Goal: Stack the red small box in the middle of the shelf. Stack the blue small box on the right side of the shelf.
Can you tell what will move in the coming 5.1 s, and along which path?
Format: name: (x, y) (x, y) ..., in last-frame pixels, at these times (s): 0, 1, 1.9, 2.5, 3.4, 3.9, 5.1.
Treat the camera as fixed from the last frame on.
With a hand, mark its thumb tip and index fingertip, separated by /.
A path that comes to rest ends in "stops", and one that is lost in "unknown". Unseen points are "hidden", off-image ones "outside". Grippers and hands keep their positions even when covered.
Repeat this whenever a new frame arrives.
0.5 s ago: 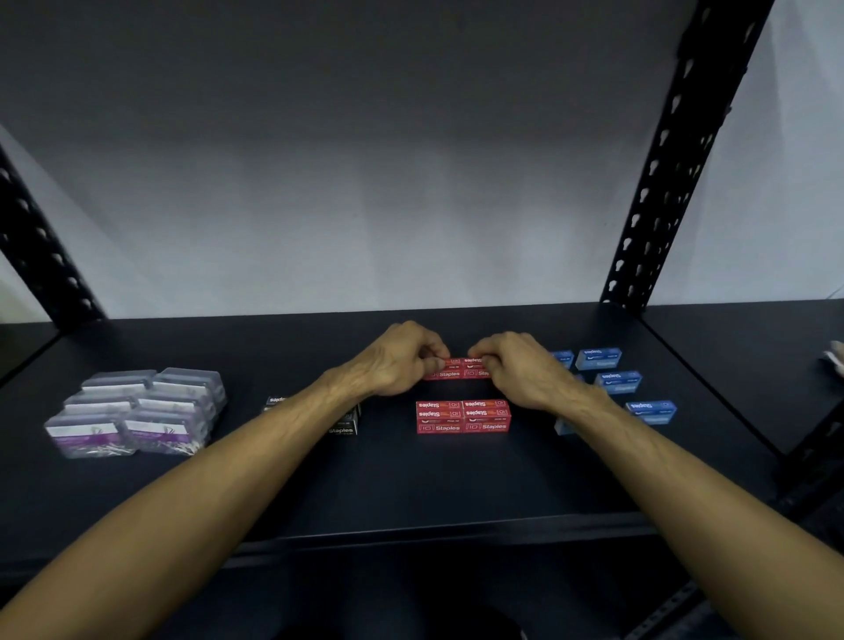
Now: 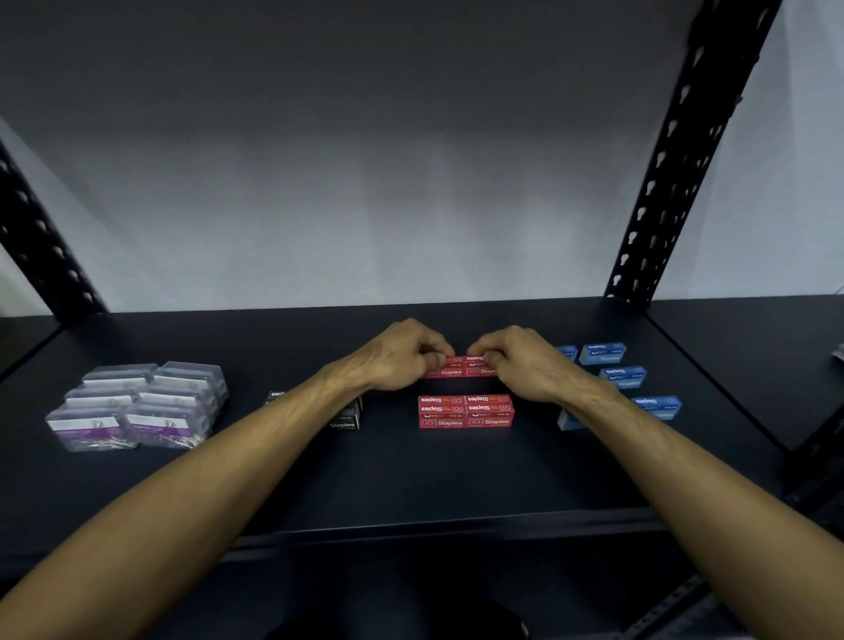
red staples box: (448, 367) (446, 394) (444, 394) (444, 394) (444, 394) (444, 394) hidden
red staples box: (480, 366) (484, 393) stops
blue staples box: (568, 420) (568, 420) (568, 420) (585, 412) stops
blue staples box: (658, 408) (658, 408) (653, 408) (650, 409) (622, 407) stops
left hand: (444, 357)/(457, 361) (442, 383)/(454, 391) (490, 357)/(498, 354) (602, 415)/(594, 394) (584, 411)/(582, 397) (593, 409)/(583, 391) (581, 376)/(581, 376)
right hand: (483, 349)/(465, 353) (483, 377)/(465, 389) (545, 366)/(530, 359) (668, 382)/(641, 373) (632, 387)/(611, 393) (628, 385)/(607, 384) (620, 363)/(597, 373)

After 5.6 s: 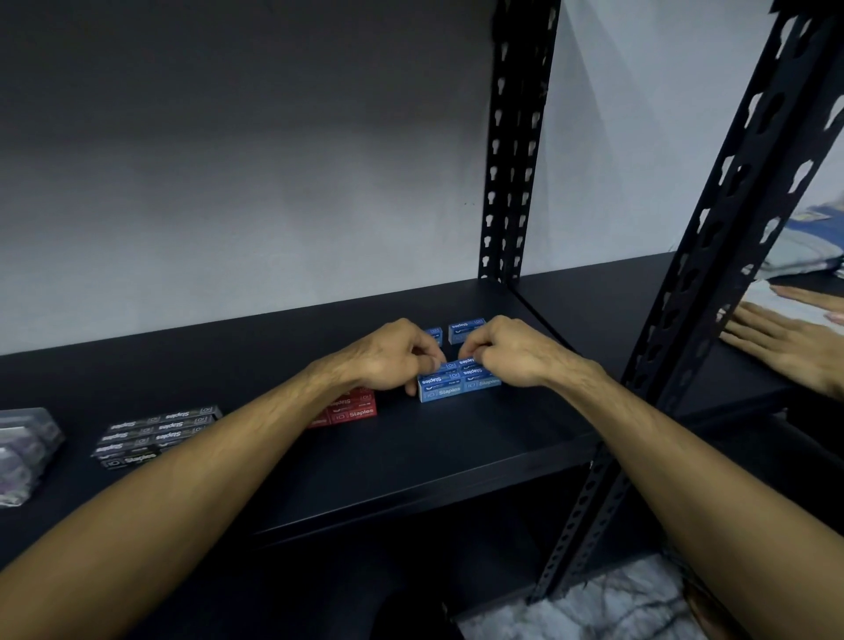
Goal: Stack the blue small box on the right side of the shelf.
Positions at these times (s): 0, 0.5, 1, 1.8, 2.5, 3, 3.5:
blue staples box: (433, 335) (433, 335) (433, 335) (430, 337) (433, 354) (437, 361) (439, 365)
blue staples box: (466, 330) (466, 330) (466, 330) (454, 334) (464, 349) (467, 357) (467, 360)
left hand: (436, 361)/(444, 368) (435, 364)/(445, 373) (420, 318)/(424, 319) (428, 334)/(431, 334) (430, 349)/(439, 351) (430, 356)/(437, 363) (432, 358)/(438, 365)
right hand: (482, 349)/(458, 360) (481, 353)/(456, 364) (480, 318)/(464, 314) (458, 320)/(447, 325) (460, 333)/(450, 344) (464, 344)/(452, 355) (467, 348)/(455, 361)

